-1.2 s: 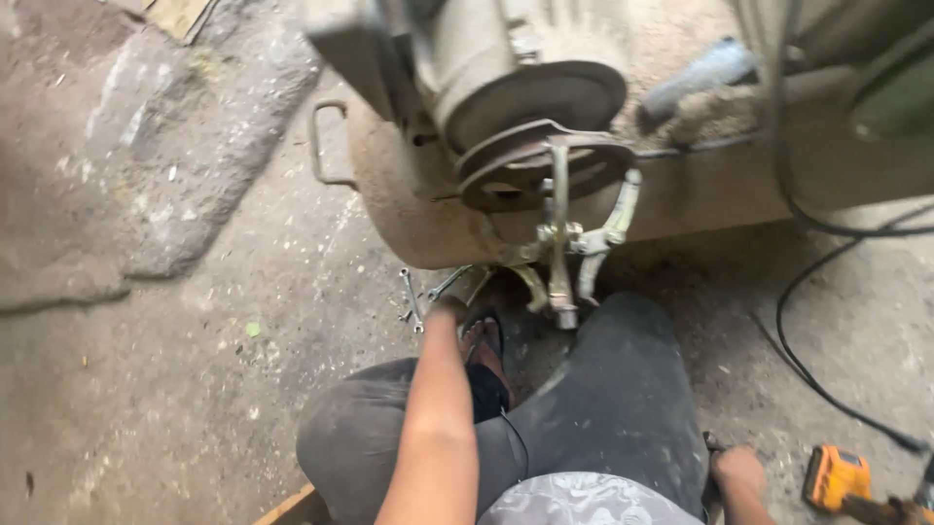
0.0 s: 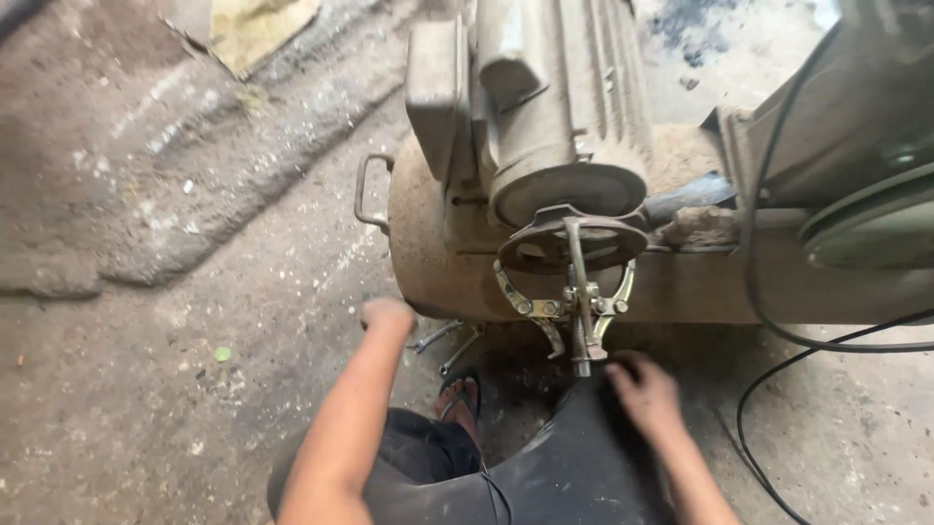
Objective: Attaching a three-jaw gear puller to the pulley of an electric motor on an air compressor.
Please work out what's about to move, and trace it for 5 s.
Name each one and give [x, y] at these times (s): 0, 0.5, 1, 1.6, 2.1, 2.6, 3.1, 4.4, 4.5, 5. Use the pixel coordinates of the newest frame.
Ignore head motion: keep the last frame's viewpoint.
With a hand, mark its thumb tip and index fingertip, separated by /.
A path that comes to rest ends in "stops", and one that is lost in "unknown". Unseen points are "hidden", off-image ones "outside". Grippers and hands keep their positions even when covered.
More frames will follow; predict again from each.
chrome socket wrench: hidden [636, 390] [654, 415] [652, 423] [672, 401] [549, 375] [533, 372] [510, 387] [508, 386] [522, 369]
left hand: [408, 325]/[400, 320] [533, 346]/[521, 316] [555, 295]/[567, 288] [562, 308]/[574, 300] [556, 310]/[570, 305] [556, 297]/[569, 298] [546, 317]/[563, 313] [479, 405]/[482, 399] [477, 402]/[482, 399] [434, 347]/[454, 322]
right hand: [612, 367]/[616, 357] [617, 396]/[613, 399] [645, 406]/[622, 401] [653, 424]/[636, 424] [708, 419]/[727, 399] [506, 382]/[513, 405] [501, 387]/[496, 378] [577, 343]/[589, 288] [563, 364]/[595, 307] [424, 402]/[436, 365]

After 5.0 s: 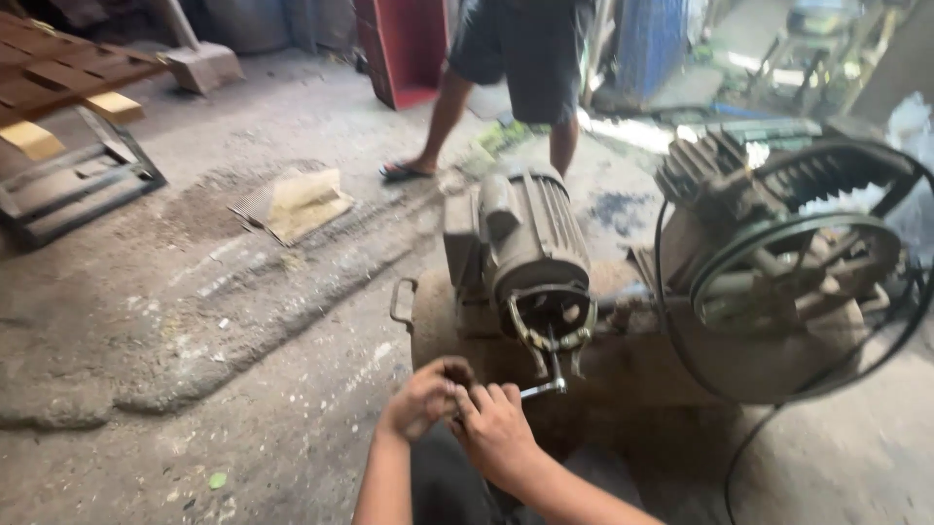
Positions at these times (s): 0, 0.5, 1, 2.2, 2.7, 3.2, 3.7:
chrome socket wrench: [518, 394] [522, 400] [526, 407] [557, 406] [614, 398] [604, 378] [542, 426]
left hand: [453, 384]/[467, 367] [534, 325]/[551, 337] [554, 330]/[553, 346] [535, 294]/[529, 279] [515, 320]/[502, 290] [540, 318]/[546, 282] [513, 329]/[514, 302]
right hand: [448, 420]/[457, 387] [442, 425]/[455, 425] [467, 438]/[462, 437] [552, 414]/[538, 426] [619, 403]/[632, 394] [616, 368]/[627, 368] [524, 430]/[507, 457]

